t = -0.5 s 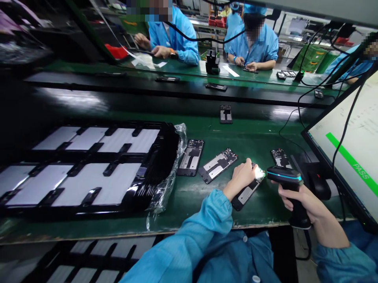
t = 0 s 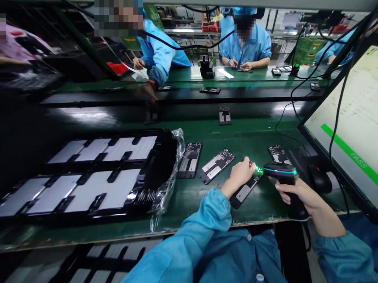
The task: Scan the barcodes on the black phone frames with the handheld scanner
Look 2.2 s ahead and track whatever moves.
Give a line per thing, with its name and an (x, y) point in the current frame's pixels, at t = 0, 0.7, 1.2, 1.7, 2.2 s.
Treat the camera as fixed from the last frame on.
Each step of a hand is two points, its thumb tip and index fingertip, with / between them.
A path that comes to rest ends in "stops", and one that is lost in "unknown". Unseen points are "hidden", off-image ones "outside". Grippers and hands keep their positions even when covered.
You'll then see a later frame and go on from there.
black handheld barcode scanner: (287, 186) (284, 178) (286, 179) (286, 180) (268, 171)
left hand: (253, 165)/(250, 166) (259, 187)/(253, 168) unknown
right hand: (276, 186)/(273, 179) (268, 179)/(275, 185) (272, 180)/(271, 181) (273, 180)/(275, 184) (253, 177)/(264, 180)

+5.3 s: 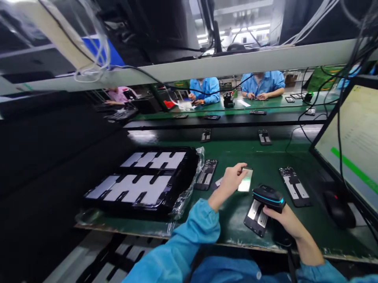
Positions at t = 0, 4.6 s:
black handheld barcode scanner: (273, 208) (263, 216)
black phone frame: (258, 215) (246, 178)
left hand: (248, 170)/(249, 164) (246, 169)/(249, 176)
right hand: (266, 209)/(264, 199) (250, 217)/(253, 214)

